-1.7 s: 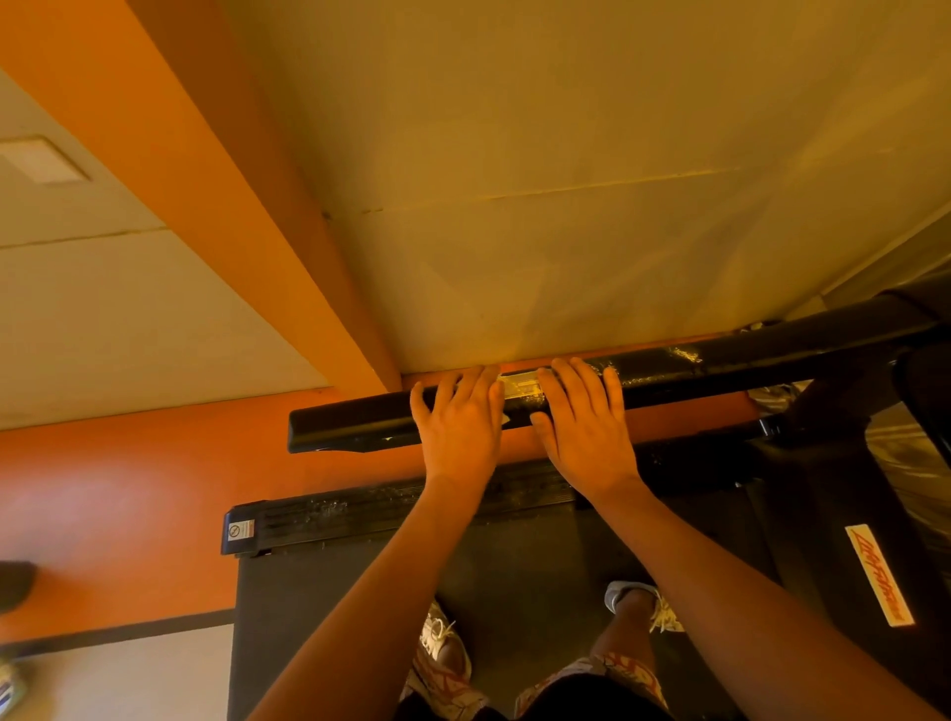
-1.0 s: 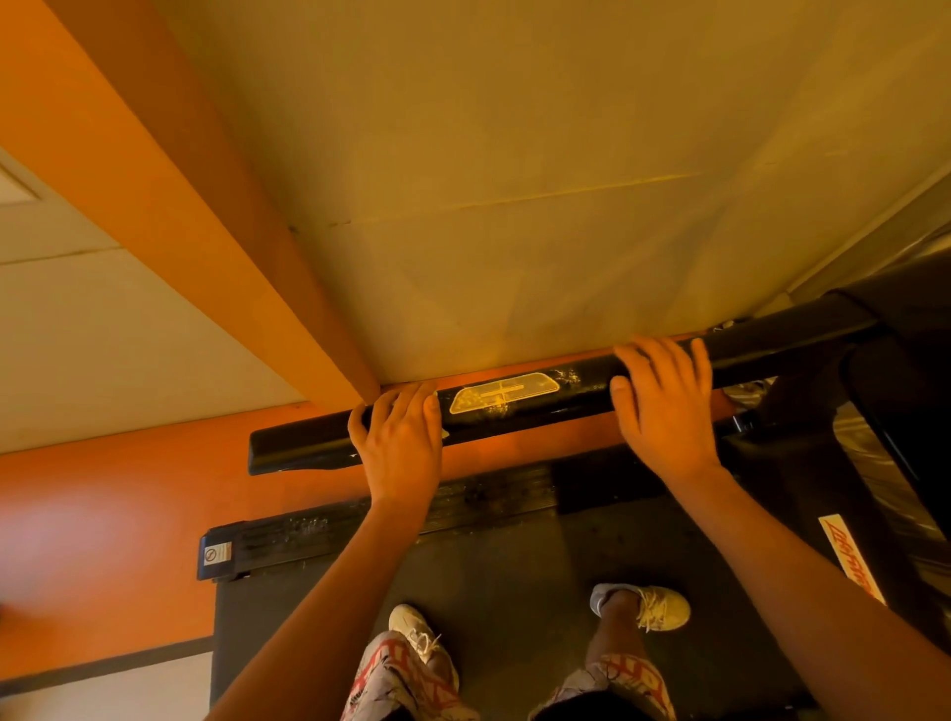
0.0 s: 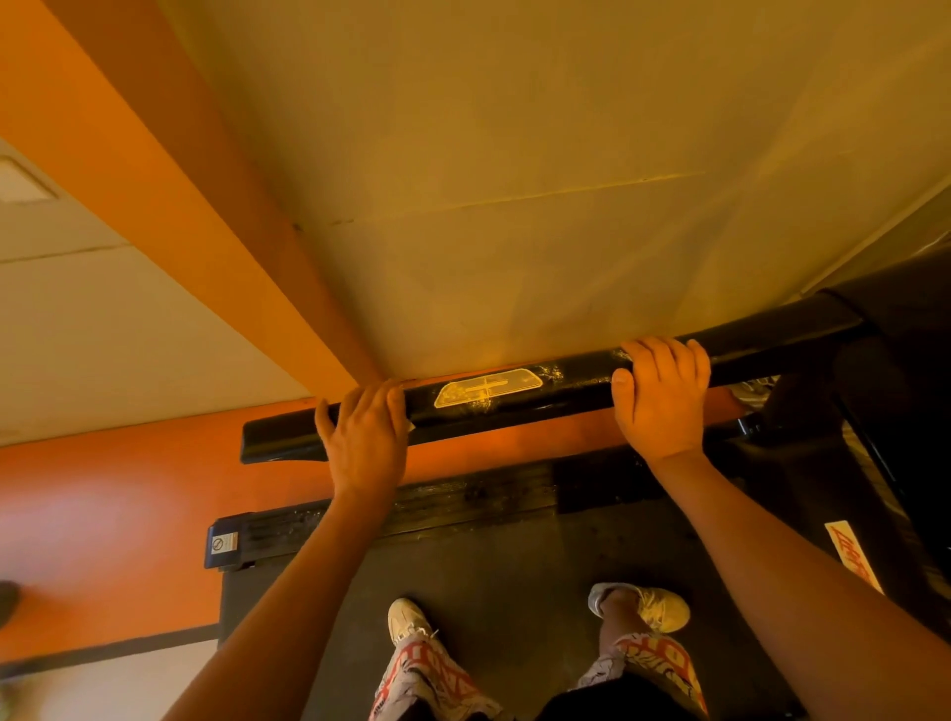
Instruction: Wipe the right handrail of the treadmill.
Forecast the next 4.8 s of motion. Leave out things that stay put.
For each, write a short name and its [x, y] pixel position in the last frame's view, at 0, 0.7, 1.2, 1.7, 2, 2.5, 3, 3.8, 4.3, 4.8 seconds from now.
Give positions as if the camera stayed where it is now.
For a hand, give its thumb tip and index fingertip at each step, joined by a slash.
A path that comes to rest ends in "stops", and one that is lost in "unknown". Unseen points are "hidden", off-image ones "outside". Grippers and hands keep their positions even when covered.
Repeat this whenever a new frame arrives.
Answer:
small white wipe: [410, 425] [424, 425] [437, 421] [458, 425] [461, 417] [468, 425] [481, 406] [497, 402] [494, 411] [504, 392]
left hand: [388, 397]/[396, 396] [407, 388]/[413, 393] [421, 379]/[430, 386] [452, 399]/[445, 371] [459, 387]/[453, 358] [466, 397]/[450, 363] [473, 376]/[459, 354] [489, 395]/[473, 366] [485, 398]/[470, 367] [491, 381]/[479, 355]

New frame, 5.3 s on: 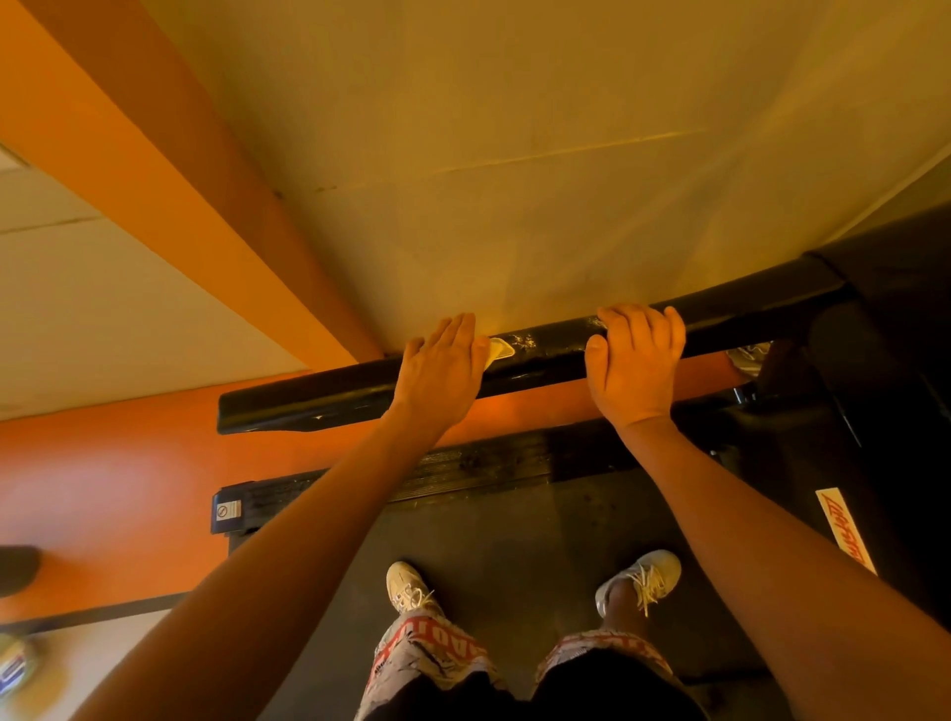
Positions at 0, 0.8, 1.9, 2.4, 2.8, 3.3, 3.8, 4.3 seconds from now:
small white wipe: [492, 352] [501, 357] [513, 375] [478, 375] [454, 374] [495, 370] [506, 365] [525, 379]
left hand: [475, 357]/[466, 326] [486, 349]/[476, 318] [493, 369]/[490, 330] [465, 350]/[458, 329] [446, 346]/[437, 343] [485, 345]/[480, 332] [484, 351]/[479, 347] [508, 364]/[494, 335]

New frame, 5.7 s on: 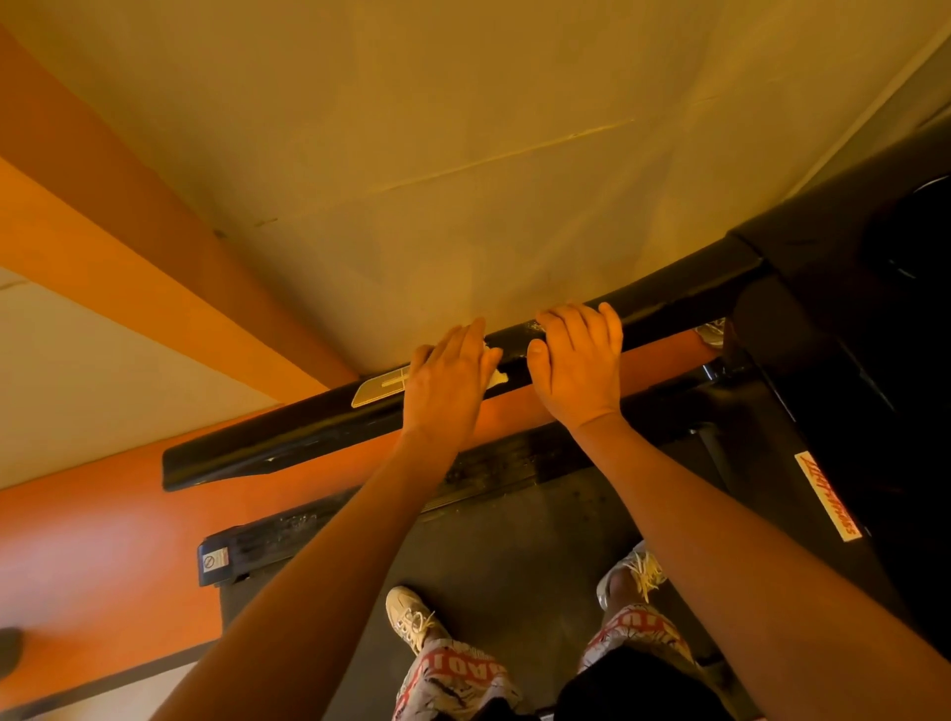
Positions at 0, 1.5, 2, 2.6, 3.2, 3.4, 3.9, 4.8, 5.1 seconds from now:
small white wipe: [496, 376] [507, 376] [477, 380] [499, 357] hidden hidden hidden [477, 364] [474, 355]
left hand: [475, 373]/[476, 336] [499, 352]/[482, 327] [462, 358]/[456, 337] [498, 350]/[478, 299] [423, 380]/[415, 366] [425, 385]/[417, 362] [425, 411]/[414, 371] [418, 428]/[400, 380] [419, 428]/[402, 381]
right hand: [544, 330]/[548, 315] [545, 332]/[548, 315] [545, 331]/[548, 315] [546, 332]/[545, 319] [452, 356]/[463, 346] [472, 345]/[488, 336] [475, 354]/[488, 334] [482, 371]/[481, 330] [499, 380]/[480, 339]

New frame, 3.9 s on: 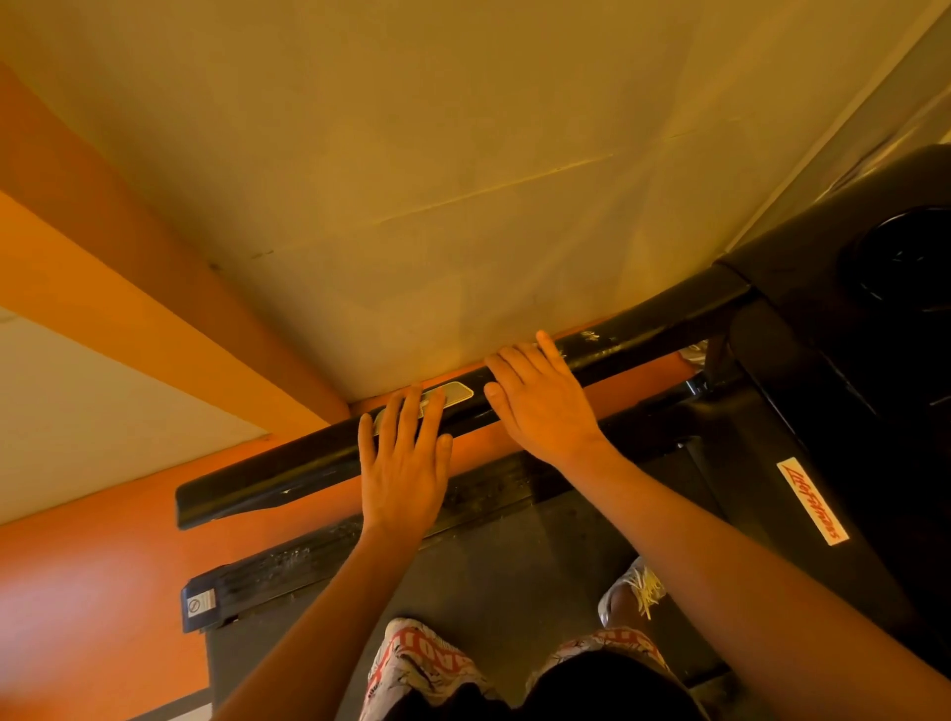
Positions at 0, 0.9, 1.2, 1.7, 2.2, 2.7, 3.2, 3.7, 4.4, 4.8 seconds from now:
small white wipe: hidden [491, 390] [486, 380] hidden hidden hidden [493, 371] [524, 356] [494, 370] hidden
left hand: [442, 437]/[428, 398] [435, 454]/[417, 407] [436, 454]/[418, 408] [437, 454]/[419, 409] [440, 453]/[420, 408] [442, 437]/[429, 400] [438, 430]/[430, 394] [453, 417]/[432, 389] stops
right hand: [490, 380]/[498, 360] [497, 396]/[493, 356] [510, 404]/[492, 366] [492, 406]/[495, 361] [466, 406]/[488, 366] [467, 405]/[483, 368] [492, 399]/[502, 362] [523, 379]/[532, 347] [492, 397]/[501, 360] [502, 390]/[509, 356]

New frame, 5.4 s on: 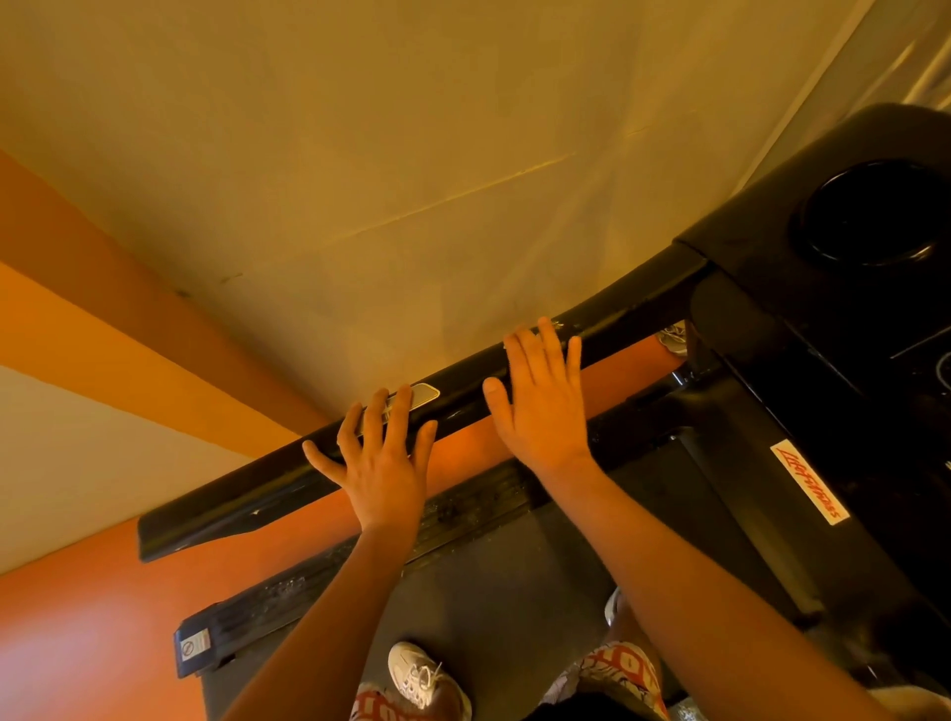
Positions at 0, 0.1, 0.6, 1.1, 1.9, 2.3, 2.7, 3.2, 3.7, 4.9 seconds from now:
small white wipe: hidden hidden [484, 357] [550, 324] [552, 324] [558, 322] [563, 321] hidden hidden hidden
right hand: [488, 372]/[509, 340] [465, 389]/[484, 351] [485, 386]/[496, 346] [542, 349]/[555, 321] [550, 349]/[560, 316] [547, 364]/[555, 318] [564, 354]/[572, 312] [586, 318]/[607, 295] [573, 316]/[606, 288] [573, 330]/[588, 296]

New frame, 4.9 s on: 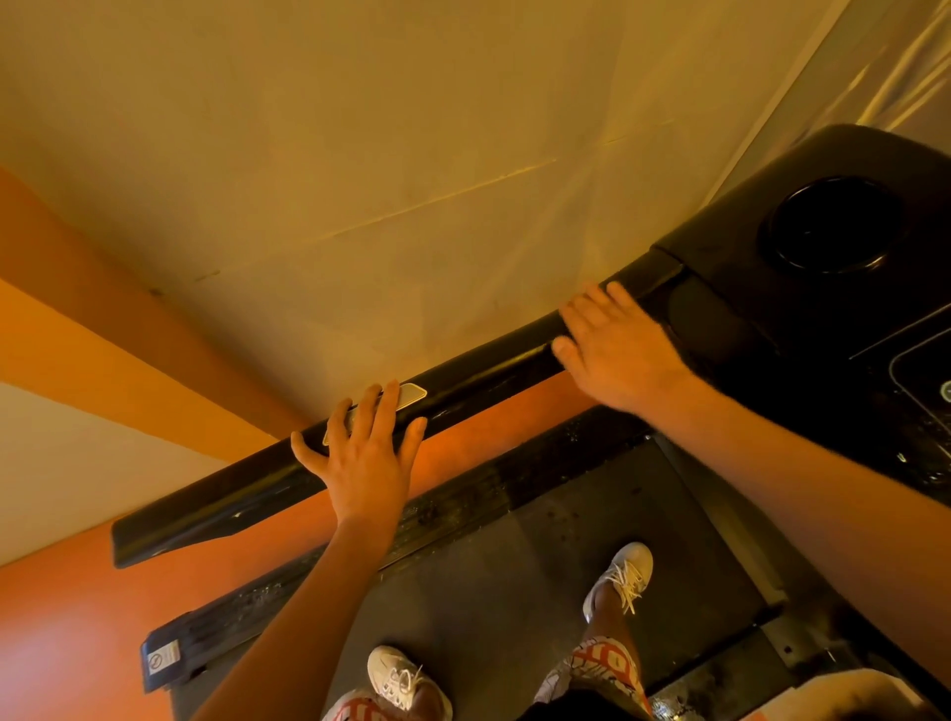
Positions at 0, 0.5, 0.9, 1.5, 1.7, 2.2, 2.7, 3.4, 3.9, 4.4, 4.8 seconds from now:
small white wipe: hidden hidden hidden [582, 329] [581, 342] [586, 335] [613, 315] [609, 323] [606, 324] [621, 309] [631, 302]
left hand: [415, 417]/[390, 387] [415, 415]/[389, 387] [410, 417]/[395, 381] [467, 404]/[515, 374] [464, 402]/[506, 393] [463, 402]/[478, 401] [477, 402]/[469, 394] [465, 395]/[467, 393] [462, 394]/[466, 393] [480, 399]/[468, 391] [473, 396]/[470, 393]
right hand: [558, 332]/[571, 298] [570, 327]/[583, 290] [547, 347]/[571, 309] [549, 347]/[589, 326] [564, 346]/[604, 326] [576, 339]/[613, 323] [603, 320]/[637, 307] [604, 326]/[633, 315] [597, 331]/[622, 320] [608, 317]/[636, 303] [619, 310]/[647, 299]

